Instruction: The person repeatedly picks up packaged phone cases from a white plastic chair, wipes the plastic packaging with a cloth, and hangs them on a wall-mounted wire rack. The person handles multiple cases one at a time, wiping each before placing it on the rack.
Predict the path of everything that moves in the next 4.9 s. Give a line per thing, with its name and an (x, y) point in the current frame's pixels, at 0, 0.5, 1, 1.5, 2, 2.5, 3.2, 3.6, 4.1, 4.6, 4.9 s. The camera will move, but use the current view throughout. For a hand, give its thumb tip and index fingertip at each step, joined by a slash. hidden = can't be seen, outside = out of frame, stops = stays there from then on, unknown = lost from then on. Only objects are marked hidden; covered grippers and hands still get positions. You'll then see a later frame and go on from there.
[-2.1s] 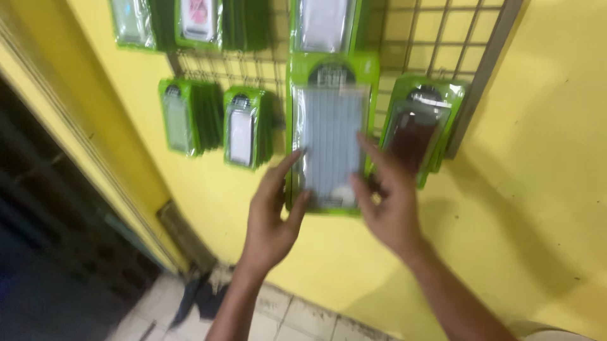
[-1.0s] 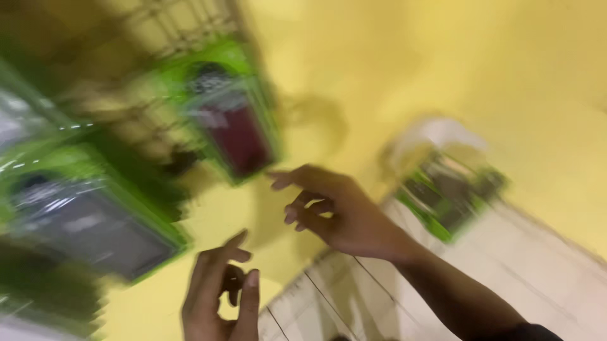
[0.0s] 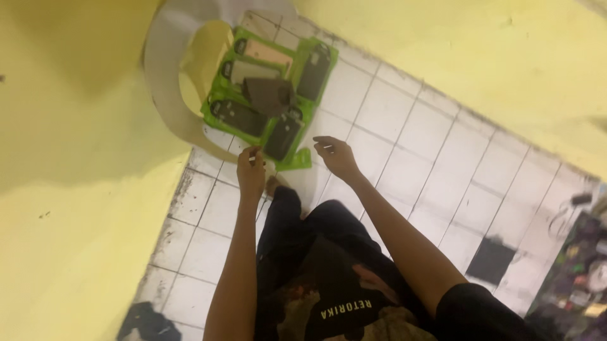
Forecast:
packaged translucent white phone case: (247, 73) (247, 73) (239, 75) (229, 78) (345, 185) outside outside outside outside (388, 307) (298, 222)
gray-brown wiping cloth: (268, 95) (263, 120) (311, 86) (336, 71) (277, 168) (446, 309) outside outside outside (386, 162) (317, 211)
left hand: (259, 154)/(259, 148) (270, 143)/(263, 140) (262, 95)/(237, 106) (259, 80)/(222, 86) (322, 205)/(307, 176) outside outside outside outside (393, 295)/(361, 309) (316, 229)/(294, 210)
right hand: (318, 148)/(316, 141) (281, 121)/(271, 91) (316, 74)/(309, 68) (341, 62)/(335, 58) (312, 185)/(272, 185) outside/(452, 339) outside outside outside (397, 169)/(363, 160) (355, 235)/(308, 226)

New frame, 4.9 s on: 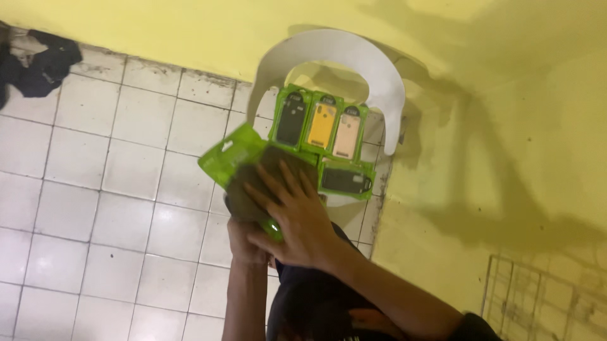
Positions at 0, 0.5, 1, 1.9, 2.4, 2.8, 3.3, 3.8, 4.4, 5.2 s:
packaged translucent white phone case: (249, 175) (265, 166) (253, 188) (73, 243) outside hidden hidden hidden hidden hidden
gray-brown wiping cloth: (267, 188) (317, 159) (313, 144) (334, 141) stops
left hand: (241, 197)/(254, 173) (255, 161)/(253, 156) (243, 185)/(242, 177) (44, 260)/outside unknown
right hand: (249, 233)/(249, 183) (326, 131)/(326, 132) (321, 132)/(327, 122) (88, 184)/(87, 169) unknown

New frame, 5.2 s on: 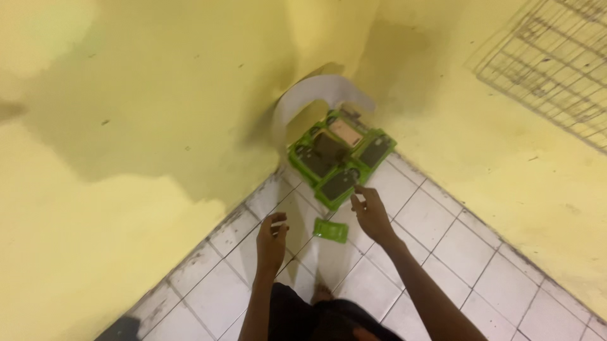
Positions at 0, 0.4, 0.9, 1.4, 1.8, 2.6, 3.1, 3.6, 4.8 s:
packaged black phone case: (311, 161) (311, 161) (311, 161) (311, 161) (316, 157) (366, 182) (334, 189) (310, 189) (347, 190)
gray-brown wiping cloth: (328, 148) (328, 148) (328, 148) (334, 147) (372, 132) (338, 159) (383, 205) (359, 199) (362, 190)
left hand: (283, 227)/(283, 216) (314, 175)/(314, 168) (321, 156)/(317, 151) (324, 152)/(302, 153) (321, 153)/(309, 154) (355, 186)/(363, 166) (352, 213)/(350, 186) (356, 205)/(345, 186) (363, 224)/(354, 186)
right hand: (353, 199)/(355, 189) (373, 161)/(377, 151) (345, 140)/(348, 128) (337, 138)/(340, 130) (371, 122)/(368, 122) (364, 159)/(339, 147) (417, 212)/(389, 207) (394, 203)/(368, 197) (404, 224)/(362, 192)

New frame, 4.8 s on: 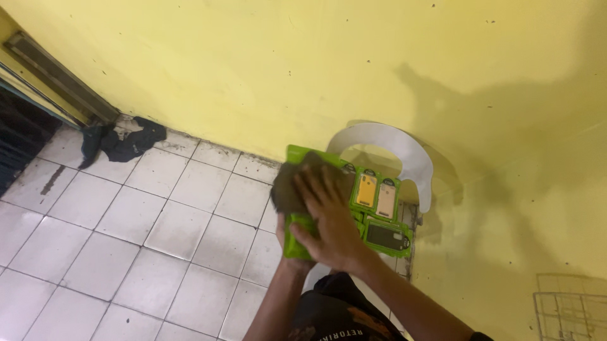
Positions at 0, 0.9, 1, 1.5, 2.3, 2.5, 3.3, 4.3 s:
packaged black phone case: (311, 204) (328, 228) (333, 232) (321, 200) (314, 226) (292, 230) (179, 185) outside
gray-brown wiping cloth: (305, 188) (352, 200) (360, 200) (370, 187) (365, 193) stops
left hand: (277, 206)/(307, 184) (338, 217)/(315, 186) (342, 213)/(317, 187) (330, 177)/(314, 165) (314, 201)/(294, 180) (283, 215)/(264, 190) (113, 182)/(110, 178) outside
right hand: (289, 226)/(299, 176) (345, 223)/(339, 210) (351, 224)/(345, 217) (374, 191)/(375, 190) (350, 197)/(344, 201) (303, 187)/(302, 188) (142, 175)/(141, 171) outside

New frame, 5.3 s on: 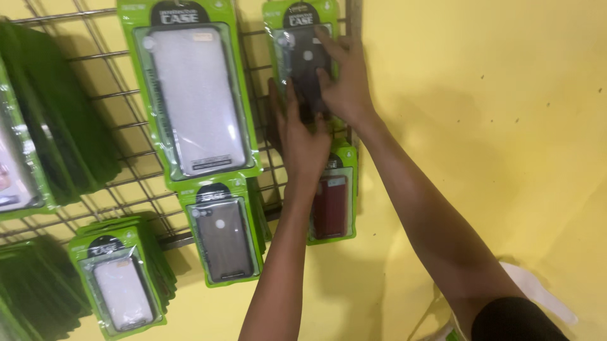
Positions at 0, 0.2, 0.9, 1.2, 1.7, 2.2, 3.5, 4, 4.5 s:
packaged black phone case: (305, 62) (291, 86) hidden hidden hidden hidden hidden hidden hidden
gray-brown wiping cloth: (472, 330) (472, 330) (472, 330) (472, 330) (470, 305) (463, 312) outside outside outside
left hand: (318, 115)/(289, 75) (333, 154)/(302, 111) outside outside outside/(470, 340) outside/(467, 334) outside outside outside
right hand: (319, 71)/(318, 25) (331, 114)/(332, 68) outside outside/(522, 340) (482, 322)/(488, 302) (472, 317)/(474, 306) outside outside outside

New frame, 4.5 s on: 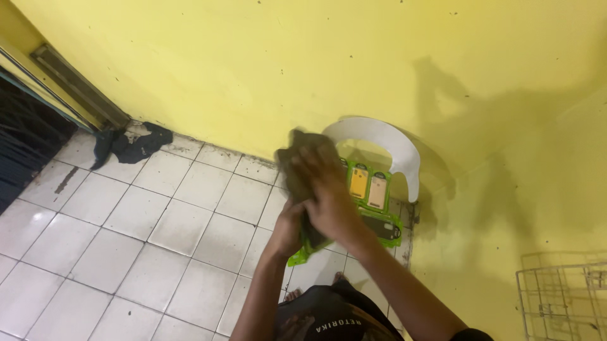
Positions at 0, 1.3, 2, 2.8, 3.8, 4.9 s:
packaged black phone case: (308, 213) (280, 199) (305, 195) (323, 207) (236, 153) outside
gray-brown wiping cloth: (308, 166) (364, 185) (346, 179) (360, 180) (306, 160) hidden
left hand: (299, 193)/(309, 181) (273, 197)/(273, 183) (294, 181)/(309, 178) (335, 188)/(332, 187) (198, 123)/(197, 119) outside
right hand: (308, 189)/(306, 157) (364, 184)/(363, 178) (343, 212)/(340, 192) (366, 192)/(376, 188) (230, 133)/(231, 134) outside

